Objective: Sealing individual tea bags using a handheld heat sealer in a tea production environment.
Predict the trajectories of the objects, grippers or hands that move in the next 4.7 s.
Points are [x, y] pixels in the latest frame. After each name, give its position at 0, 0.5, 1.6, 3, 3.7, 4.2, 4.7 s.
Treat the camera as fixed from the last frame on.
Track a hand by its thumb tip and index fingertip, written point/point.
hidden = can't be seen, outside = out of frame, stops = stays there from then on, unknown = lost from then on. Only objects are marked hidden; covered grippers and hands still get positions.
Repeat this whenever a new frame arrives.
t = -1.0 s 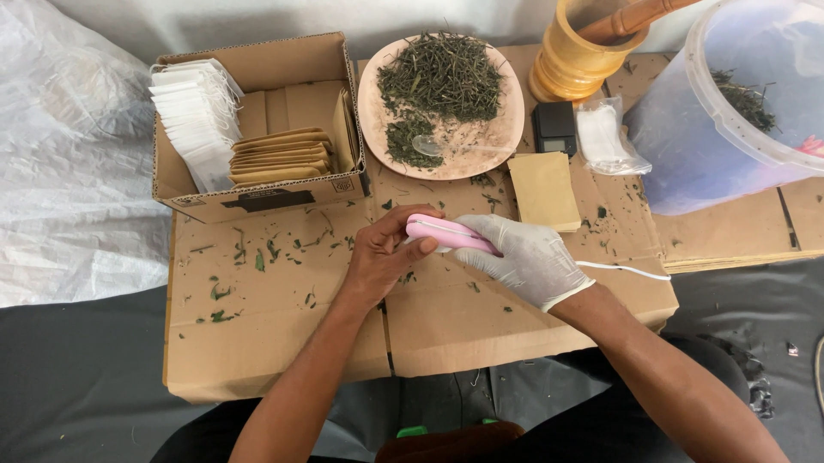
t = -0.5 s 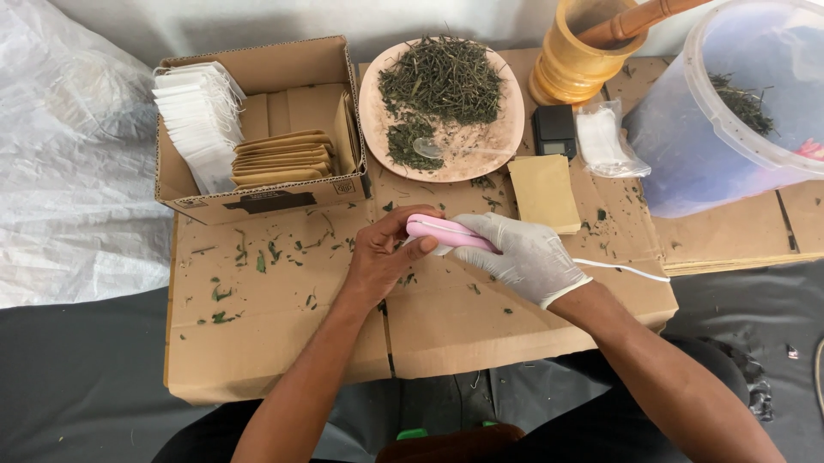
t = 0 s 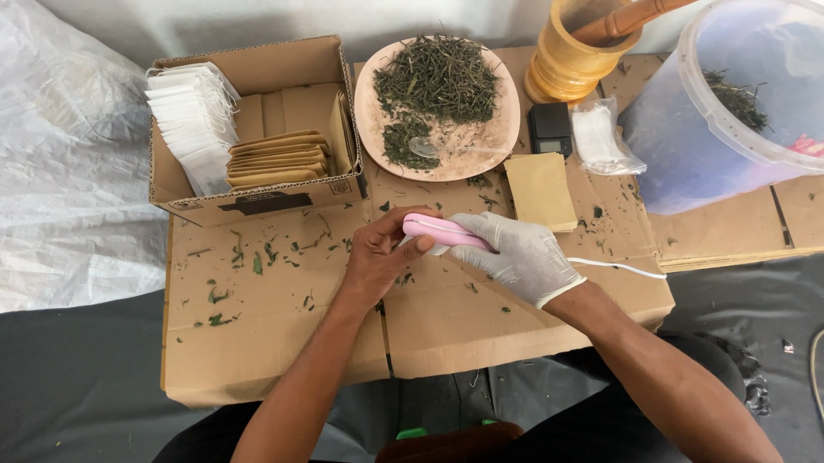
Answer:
left hand: [433, 239]/[432, 213] [432, 234]/[431, 212] [437, 242]/[437, 223] [440, 239]/[438, 229] [427, 234]/[432, 235] [440, 241]/[440, 227] [434, 240]/[438, 222]
right hand: [451, 254]/[448, 223] [451, 248]/[453, 214] [450, 246]/[455, 214] [457, 232]/[446, 230] [460, 229]/[447, 229] [459, 230]/[447, 225] [454, 237]/[441, 230]

